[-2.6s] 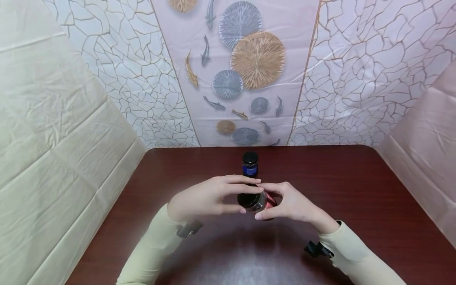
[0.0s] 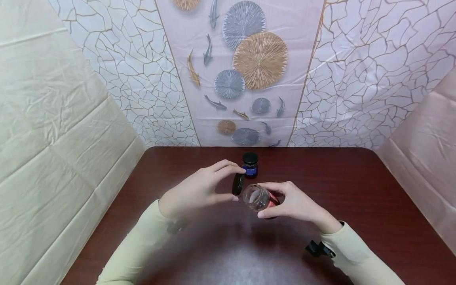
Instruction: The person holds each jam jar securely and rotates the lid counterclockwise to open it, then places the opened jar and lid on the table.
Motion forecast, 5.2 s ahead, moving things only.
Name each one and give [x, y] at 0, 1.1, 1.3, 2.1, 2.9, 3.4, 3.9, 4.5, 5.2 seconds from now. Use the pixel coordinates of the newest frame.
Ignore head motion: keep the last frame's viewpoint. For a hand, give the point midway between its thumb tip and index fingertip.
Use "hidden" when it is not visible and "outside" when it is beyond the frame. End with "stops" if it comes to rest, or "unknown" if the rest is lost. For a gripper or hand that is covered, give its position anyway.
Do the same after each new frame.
black jar lid with white inside: [238, 184] [219, 160] [214, 157] [190, 148] [173, 146] [163, 146] [156, 146] [149, 148] [144, 158]
left hand: [247, 186] [224, 161] [220, 158] [196, 149] [179, 147] [169, 146] [162, 146] [156, 149] [150, 158]

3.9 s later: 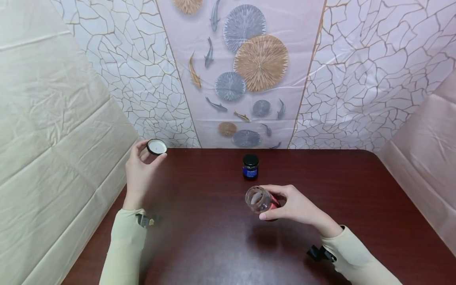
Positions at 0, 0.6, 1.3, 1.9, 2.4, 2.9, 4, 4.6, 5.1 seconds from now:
black jar lid with white inside: [157, 147] [150, 149] [145, 160] [142, 171] [141, 175] [140, 179] [142, 180] stops
left hand: [163, 147] [157, 150] [151, 159] [148, 169] [148, 173] [147, 178] [147, 184] stops

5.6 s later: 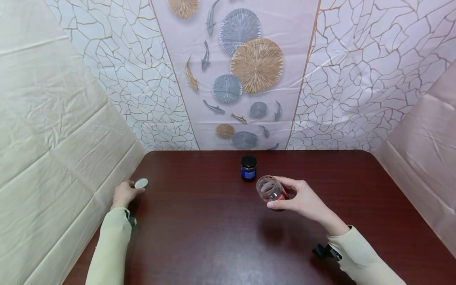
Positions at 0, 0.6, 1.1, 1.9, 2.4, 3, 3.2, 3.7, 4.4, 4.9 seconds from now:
glass jam jar with red label: [271, 192] [288, 183] [314, 170] [353, 169] [364, 174] [370, 179] [372, 180] [374, 183] stops
right hand: [272, 190] [289, 180] [314, 167] [353, 166] [364, 171] [369, 175] [373, 176] [372, 180] [377, 182] [376, 183]

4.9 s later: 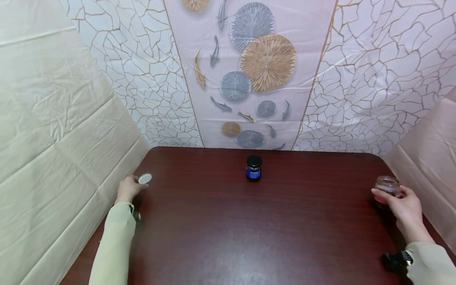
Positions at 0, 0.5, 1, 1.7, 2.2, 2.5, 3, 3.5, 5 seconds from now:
left hand: [148, 183] [148, 182] [148, 182] [148, 181] [151, 169] [156, 162] [167, 161] [179, 165] [210, 172]
right hand: [386, 188] [388, 186] [383, 186] [384, 185] [397, 179] [406, 173] [396, 165] [379, 161] [334, 167]

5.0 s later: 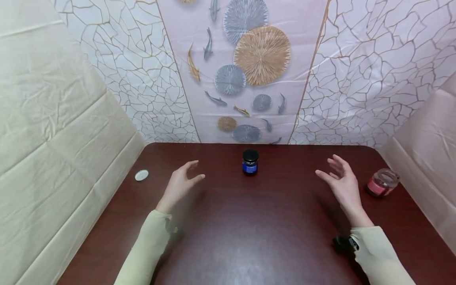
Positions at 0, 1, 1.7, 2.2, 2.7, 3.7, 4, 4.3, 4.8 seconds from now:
blue-label jam jar with black lid: [250, 162] [250, 162] [250, 162] [250, 162] [250, 162] [251, 162] [251, 161] [255, 153] [261, 140]
left hand: [206, 168] [215, 170] [217, 172] [219, 173] stops
right hand: [329, 161] [297, 156] [271, 160] [263, 159] [257, 160] [251, 162] [253, 161] [256, 153] [260, 141]

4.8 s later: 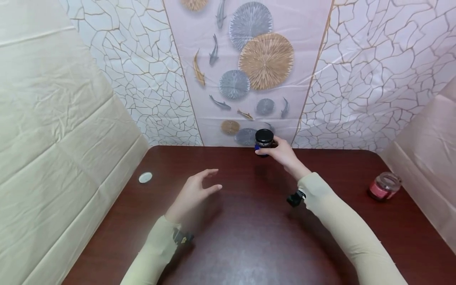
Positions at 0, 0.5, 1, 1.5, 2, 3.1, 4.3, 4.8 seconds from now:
blue-label jam jar with black lid: [264, 143] [269, 138] [272, 140] [274, 149] [266, 168] [249, 206] [253, 204] [252, 196]
left hand: [225, 177] [226, 178] [227, 180] [229, 181] [239, 182] [263, 196] [272, 198] [270, 188]
right hand: [263, 144] [269, 140] [271, 140] [272, 151] [264, 169] [249, 208] [251, 206] [252, 195]

